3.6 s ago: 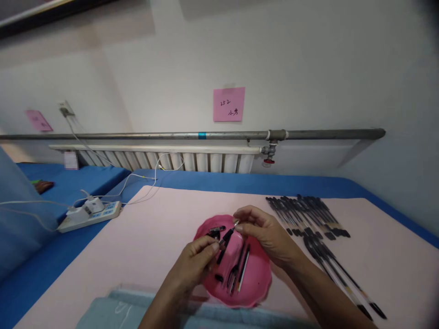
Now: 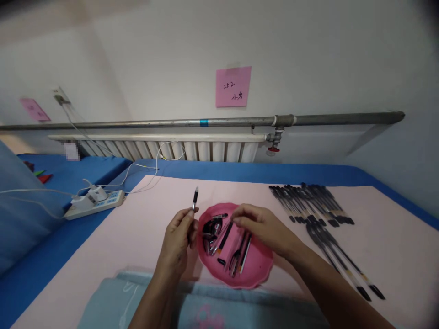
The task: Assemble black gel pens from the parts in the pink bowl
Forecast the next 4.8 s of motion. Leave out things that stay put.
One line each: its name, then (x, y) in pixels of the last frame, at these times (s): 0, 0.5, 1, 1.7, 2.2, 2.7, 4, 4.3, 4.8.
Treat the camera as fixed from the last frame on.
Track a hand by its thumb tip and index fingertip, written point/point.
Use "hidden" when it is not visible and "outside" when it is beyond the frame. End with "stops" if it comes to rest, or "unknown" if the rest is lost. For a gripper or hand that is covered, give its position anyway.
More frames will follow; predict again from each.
clear pen barrel with black grip: (193, 208) (204, 215) (217, 223) (219, 221) (221, 224) (217, 220) (216, 245) (217, 250) (307, 217)
silver pen tip cone: (197, 188) (213, 197) (230, 209) (234, 210) (231, 207) (229, 204) (223, 206) (225, 209) (278, 216)
clear pen cap with black clip: (235, 260) (226, 246) (241, 204) (243, 209) (235, 214) (232, 225) stops
left hand: (198, 209)/(198, 210) (206, 215)/(204, 221) (218, 225)/(216, 230) (218, 227)/(217, 227) (221, 231)/(220, 228) (219, 224)/(217, 223) (221, 227)/(223, 231) (224, 229)/(225, 239) (217, 223)/(219, 230)
right hand: (236, 222)/(233, 224) (234, 251)/(221, 256) (248, 201)/(244, 200) (251, 204)/(245, 204) (240, 216)/(230, 212) (240, 212)/(228, 202) (232, 222)/(217, 220) (223, 230)/(214, 230) (290, 210)/(291, 213)

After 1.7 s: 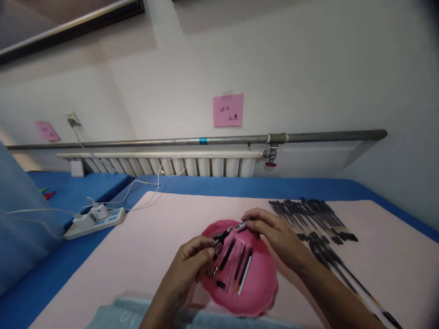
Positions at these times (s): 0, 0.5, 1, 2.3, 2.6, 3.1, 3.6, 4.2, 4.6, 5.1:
clear pen barrel with black grip: (219, 240) (220, 244) (217, 239) (216, 266) (217, 271) (305, 235) (306, 243) (311, 245) (327, 256) outside
silver pen tip cone: (233, 228) (230, 225) (227, 222) (222, 225) (224, 228) (278, 233) (287, 249) (290, 255) (293, 267) outside
clear pen cap with black clip: (242, 227) (235, 232) (233, 244) stops
left hand: (217, 247)/(217, 247) (220, 251)/(219, 247) (219, 244)/(217, 242) (221, 246)/(223, 251) (224, 248)/(225, 259) (217, 242)/(219, 250) (221, 247)/(222, 255) (225, 249)/(224, 256) (251, 270)/(248, 269) outside/(280, 320)
right hand: (249, 222)/(244, 222) (238, 235)/(229, 231) (238, 230)/(226, 220) (231, 241)/(217, 239) (223, 250)/(214, 250) (288, 228)/(290, 231) (294, 247)/(293, 253) (299, 244)/(306, 249) (308, 251)/(317, 262) outside

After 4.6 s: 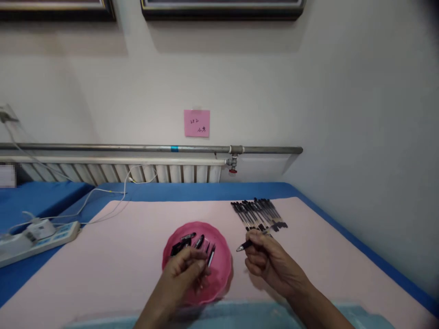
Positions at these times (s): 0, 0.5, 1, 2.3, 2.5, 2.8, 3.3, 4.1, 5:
clear pen barrel with black grip: (259, 237) (257, 304) (262, 322) (250, 325) (248, 328) outside outside outside outside
silver pen tip cone: (239, 249) (219, 300) (221, 309) (214, 303) (212, 300) (213, 300) (209, 295) (213, 299) (214, 302)
left hand: (208, 258)/(208, 259) (232, 306)/(227, 291) (232, 314)/(226, 299) (220, 304)/(217, 294) (219, 304)/(217, 293) (219, 304)/(218, 291) (214, 301)/(215, 287) (219, 303)/(221, 293) (228, 311)/(230, 309)
right hand: (247, 235)/(255, 243) (271, 303)/(263, 294) outside/(282, 322) (271, 317)/outside (267, 319)/outside (265, 328)/outside outside outside outside

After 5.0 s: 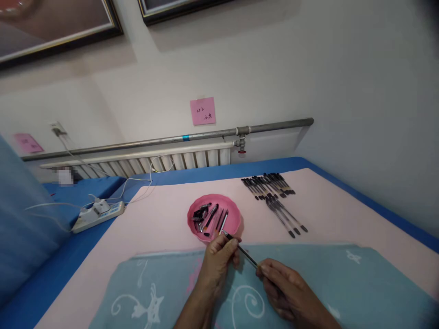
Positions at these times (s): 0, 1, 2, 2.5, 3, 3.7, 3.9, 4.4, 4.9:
clear pen barrel with black grip: (249, 258) (244, 256) (246, 258) (242, 256) (240, 257) (241, 264) (244, 267) (243, 269) (262, 288)
silver pen tip cone: (227, 236) (223, 233) (233, 239) (228, 233) (223, 234) (222, 237) (223, 239) (224, 244) (202, 237)
left hand: (237, 238)/(240, 240) (224, 230)/(225, 227) (230, 232)/(227, 236) (223, 229)/(225, 232) (222, 232)/(221, 235) (221, 238)/(220, 238) (222, 240)/(221, 240) (223, 240)/(220, 243) (201, 235)/(198, 239)

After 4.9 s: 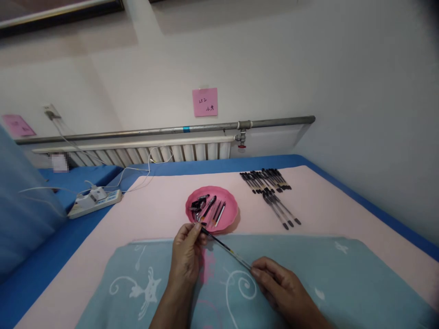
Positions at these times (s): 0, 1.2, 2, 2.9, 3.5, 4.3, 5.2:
clear pen barrel with black grip: (257, 272) hidden (267, 275) (262, 268) (259, 259) (262, 262) (263, 261)
silver pen tip cone: (200, 226) (217, 267) stops
black gel ink refill: (226, 248) hidden (237, 250) (233, 249) (230, 245) stops
left hand: (201, 222)/(197, 226) (206, 237)/(211, 231) (221, 228)/(221, 233) (218, 233)/(214, 235) stops

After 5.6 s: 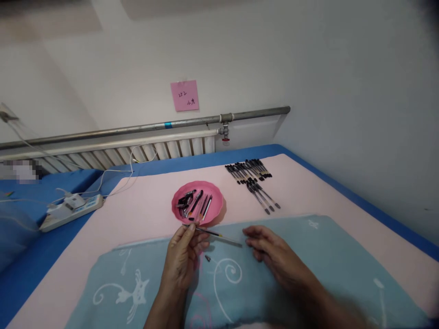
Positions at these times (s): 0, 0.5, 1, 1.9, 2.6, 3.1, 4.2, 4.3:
clear pen barrel with black grip: (252, 239) (255, 244) (254, 244) (248, 244) (248, 245) (249, 245) (248, 252) (244, 252)
right hand: (250, 240)/(245, 232) (252, 245)/(247, 237) (251, 238)/(249, 236) (243, 243)/(243, 243) (244, 245)/(241, 247) (244, 247)/(242, 249) (240, 252)/(241, 262) (238, 252)/(236, 257)

